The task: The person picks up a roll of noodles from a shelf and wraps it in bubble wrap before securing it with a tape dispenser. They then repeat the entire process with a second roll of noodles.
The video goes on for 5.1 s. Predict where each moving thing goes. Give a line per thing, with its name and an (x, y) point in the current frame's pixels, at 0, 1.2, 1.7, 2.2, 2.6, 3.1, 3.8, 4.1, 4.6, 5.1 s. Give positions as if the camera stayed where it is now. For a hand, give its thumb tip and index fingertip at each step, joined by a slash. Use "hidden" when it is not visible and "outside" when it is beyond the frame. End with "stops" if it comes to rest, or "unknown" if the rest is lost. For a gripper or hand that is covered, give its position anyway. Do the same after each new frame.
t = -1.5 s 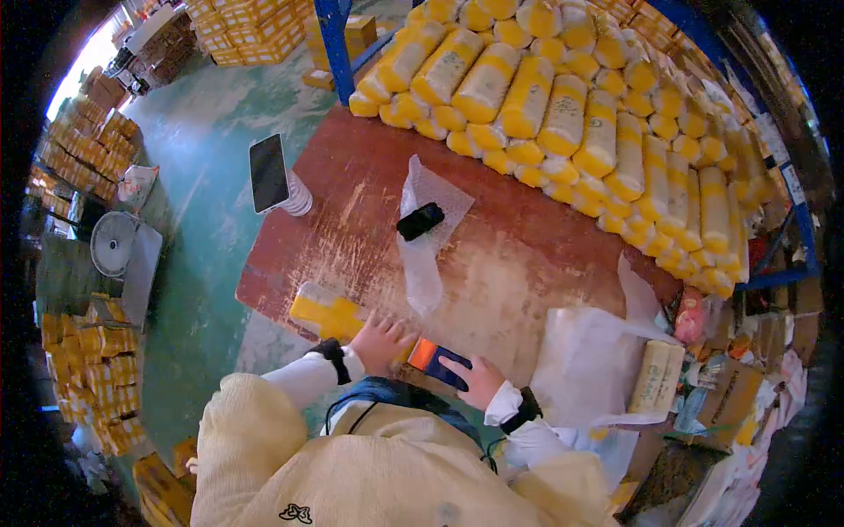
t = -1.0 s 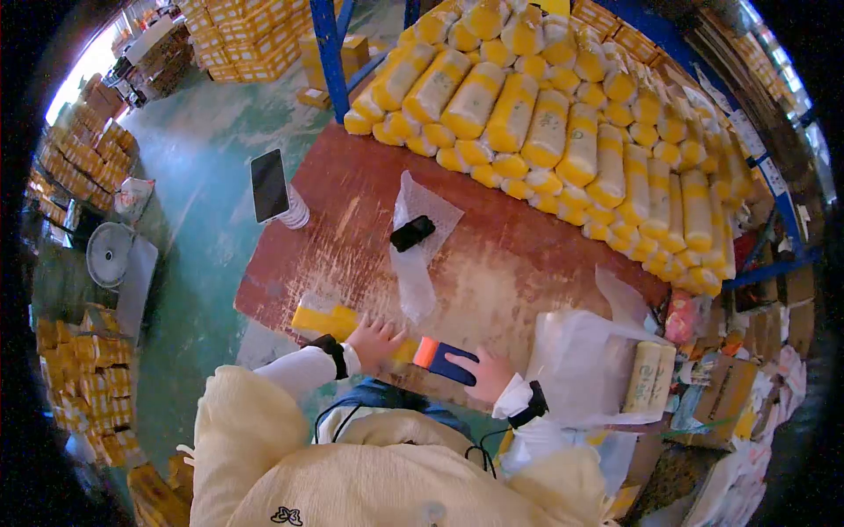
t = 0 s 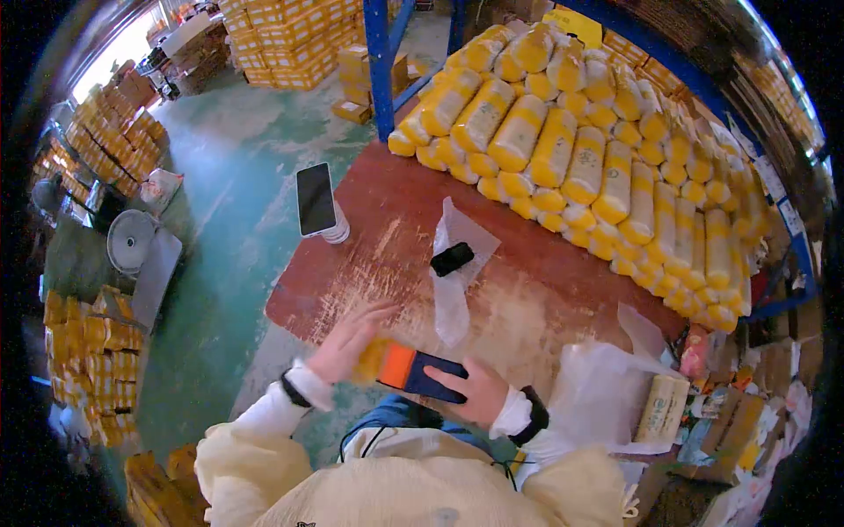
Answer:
noodle roll with yellow tape: (368, 361) (384, 355) (395, 361) (553, 338) (707, 268) (703, 241) stops
orange and blue tape dispenser: (419, 373) (521, 359) stops
cream noodle roll with green print: (661, 410) (661, 410) (661, 410) (661, 410) hidden hidden (658, 404) (648, 408) (596, 408) (381, 323)
left hand: (381, 335)/(390, 324) (365, 320)/(391, 319) (419, 309)/(427, 300) (582, 351)/(575, 306) (599, 356)/(597, 345) (566, 381)/(566, 372) (609, 412)/(608, 409) (590, 399)/(587, 395) (592, 408)/(595, 397) (391, 322)/(365, 307)
right hand: (440, 403)/(428, 371) (404, 342)/(403, 309) (421, 341)/(412, 328) (569, 387)/(573, 355) (726, 289)/(730, 275) (706, 271)/(716, 264) (645, 410)/(667, 412) (656, 402)/(653, 400) (604, 425)/(615, 398) (441, 271)/(454, 254)

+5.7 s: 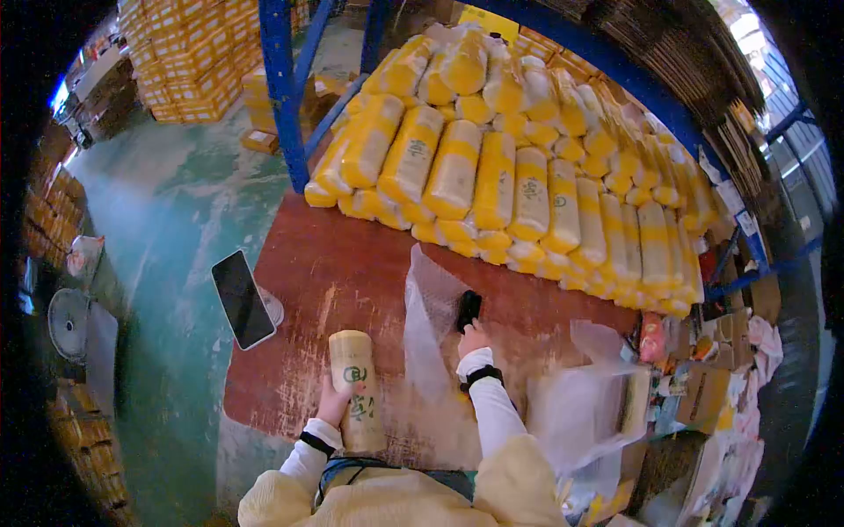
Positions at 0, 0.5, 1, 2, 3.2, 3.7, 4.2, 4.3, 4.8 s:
cream noodle roll with green print: (356, 390) (373, 390) (402, 397) (466, 510) (466, 510) (466, 510) (485, 495) (484, 496) (451, 491)
bubble wrap sleeve: (430, 320) (335, 314) (352, 326) (432, 334) (476, 376) (375, 317) (343, 308) (355, 317) (392, 358)
left hand: (360, 384)/(344, 373) (351, 382)/(363, 376) (358, 389)/(337, 365) (400, 441)/(407, 434) (450, 426)/(451, 419) (287, 297)/(289, 293) (379, 362)/(381, 350) (389, 376)/(390, 362) (391, 419)/(369, 398)
right hand: (461, 336)/(465, 327) (383, 387)/(387, 369) (394, 426)/(410, 401) (438, 410)/(431, 404) (436, 419)/(441, 397) (428, 417)/(444, 391) (468, 459)/(459, 429) (463, 466)/(460, 429) (405, 468)/(432, 417)

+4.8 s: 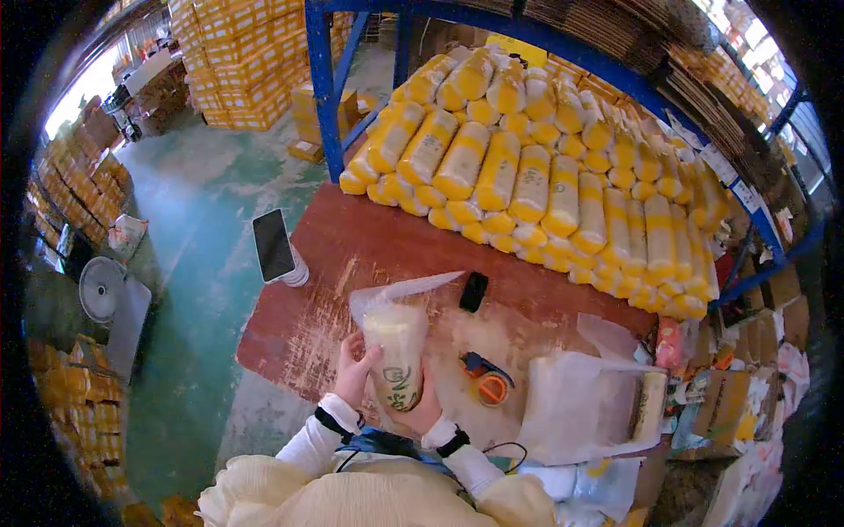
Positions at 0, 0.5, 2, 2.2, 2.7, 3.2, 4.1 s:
cream noodle roll with green print: (394, 358) (393, 360) (381, 353) (390, 332) (395, 344) (372, 363) (393, 380)
bubble wrap sleeve: (392, 304) (399, 323) (387, 348) (395, 333) (400, 352) (385, 372) (402, 382)
left hand: (377, 348)/(364, 333) (393, 400)/(390, 362) (384, 396)/(390, 351) (405, 379)/(397, 348) (383, 379)/(373, 364) (328, 390)/(348, 408) (330, 375)/(333, 357)
right hand: (384, 407)/(419, 360) (409, 383)/(418, 355) (388, 397)/(408, 351) (389, 368)/(398, 349) (400, 391)/(374, 395) (397, 312)/(414, 305) (482, 384)/(486, 380)

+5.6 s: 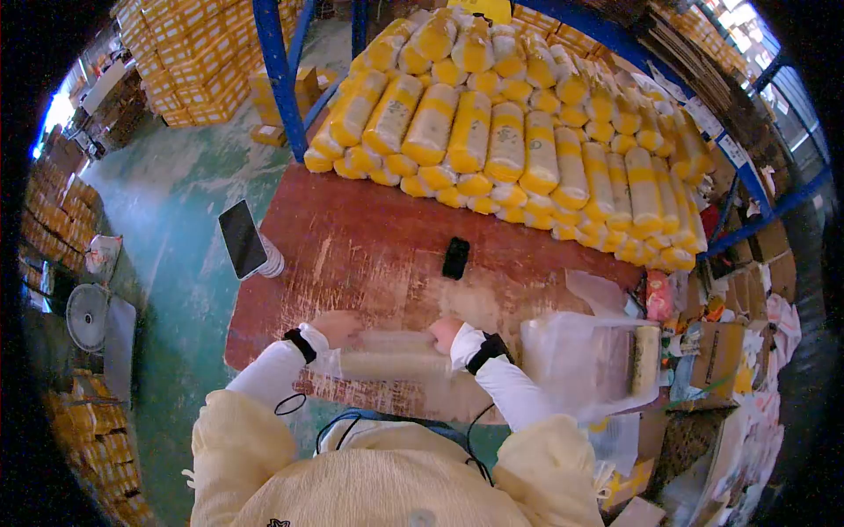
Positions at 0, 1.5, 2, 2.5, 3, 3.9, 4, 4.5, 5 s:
orange and blue tape dispenser: hidden (487, 282) (430, 364) (452, 367) (435, 375) (430, 383) (432, 385) stops
cream noodle roll with green print: (390, 358) (402, 340) (400, 335) (389, 336) stops
bubble wrap sleeve: (389, 356) (400, 336) (395, 331) (373, 335) stops
left hand: (360, 343)/(355, 335) (388, 375)/(395, 341) (387, 370)/(384, 326) (402, 349)/(401, 341) (435, 383)/(412, 369) (397, 346)/(397, 338) (410, 377)/(404, 356) (408, 393)/(399, 376) (409, 383)/(407, 371)
right hand: (435, 342)/(435, 337) (488, 297)/(508, 278) (437, 389)/(449, 357) (472, 383)/(452, 375) (448, 393)/(437, 363) (455, 395)/(439, 379) (457, 396)/(442, 387) (453, 388)/(443, 390) (452, 392)/(443, 394)

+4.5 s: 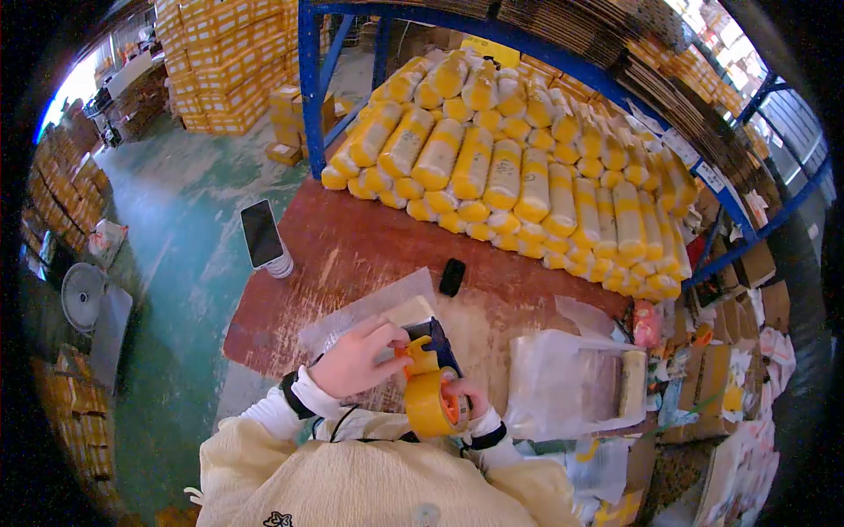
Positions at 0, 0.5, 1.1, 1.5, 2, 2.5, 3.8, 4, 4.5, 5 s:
orange and blue tape dispenser: (430, 377) (430, 379) (428, 383) (434, 381) (431, 382) (428, 381) (436, 403) (452, 390) (444, 399) (443, 401)
left hand: (406, 362)/(400, 343) (408, 353)/(407, 342) (400, 377)/(410, 366) (397, 370)/(405, 360) (405, 372)/(416, 363) (407, 373)/(412, 359) (407, 391)/(408, 382) (402, 386)/(402, 382) (416, 388)/(420, 378) (416, 401)/(425, 387)
right hand: (444, 387)/(435, 388) (443, 389)/(435, 391) (451, 390)/(438, 391) (453, 414)/(447, 405) (450, 397)/(442, 394) (445, 390)/(435, 389) (449, 411)/(440, 413) (470, 388)/(439, 395) (449, 416)/(447, 411) (447, 422)/(445, 410)

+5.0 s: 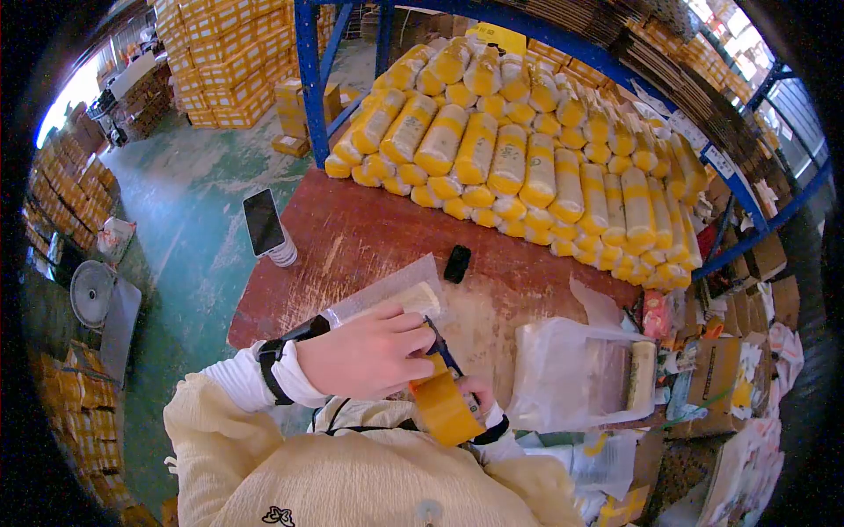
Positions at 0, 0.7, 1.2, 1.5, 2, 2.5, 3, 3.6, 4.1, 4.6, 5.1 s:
orange and blue tape dispenser: (442, 389) (434, 384) (432, 376) (434, 373) (436, 378) (440, 362) (438, 366) (424, 335) (409, 321) (431, 336) (423, 298)
left hand: (407, 386)/(416, 372) (396, 367)/(407, 353) (396, 357)/(399, 344) (410, 358)/(405, 341) (388, 338)/(385, 325) (450, 420)/(419, 339) (433, 421)/(408, 339) (408, 393)/(382, 358) (405, 405)/(361, 359) (420, 408)/(389, 364) (435, 358)/(409, 349)
right hand: (445, 411)/(444, 398) (449, 394)/(440, 392) (449, 389)/(443, 382) (451, 387)/(441, 386) (453, 383)/(436, 371) (451, 352)/(425, 341) (461, 367)/(466, 362) (467, 350)/(458, 328) (481, 416)/(510, 385) (469, 382)/(488, 365) (478, 307)/(481, 308)

